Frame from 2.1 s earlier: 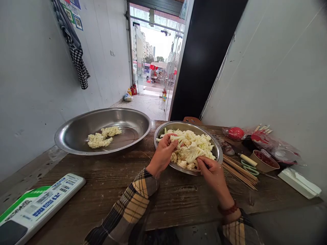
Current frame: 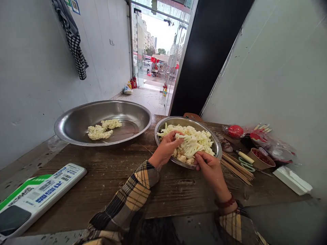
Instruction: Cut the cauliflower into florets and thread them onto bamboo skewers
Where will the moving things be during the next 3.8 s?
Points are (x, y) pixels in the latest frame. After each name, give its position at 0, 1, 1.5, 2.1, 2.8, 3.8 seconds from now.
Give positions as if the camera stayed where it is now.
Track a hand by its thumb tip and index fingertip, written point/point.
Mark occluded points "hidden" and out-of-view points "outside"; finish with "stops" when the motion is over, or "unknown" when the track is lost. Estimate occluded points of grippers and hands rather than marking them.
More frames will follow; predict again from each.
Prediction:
long-stemmed cauliflower floret: (181, 137) (177, 141) (177, 144) (181, 145) (178, 145) (178, 144)
left hand: (186, 139)/(184, 136) (179, 136)/(180, 130) (181, 138)/(182, 129) (186, 141)/(187, 133) (182, 138)/(181, 132) (182, 135)/(177, 128)
right hand: (196, 154)/(194, 160) (186, 153)/(182, 150) (186, 153)/(182, 152) (188, 153)/(186, 161) stops

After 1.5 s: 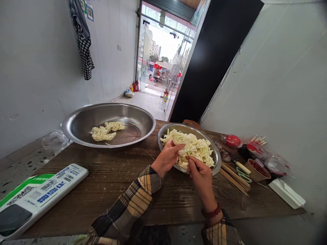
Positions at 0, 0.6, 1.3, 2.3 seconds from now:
left hand: (186, 145)/(186, 137) (191, 148)/(192, 141) (187, 145)/(186, 139) (187, 142)/(183, 136)
right hand: (190, 160)/(185, 158) (191, 160)/(189, 168) stops

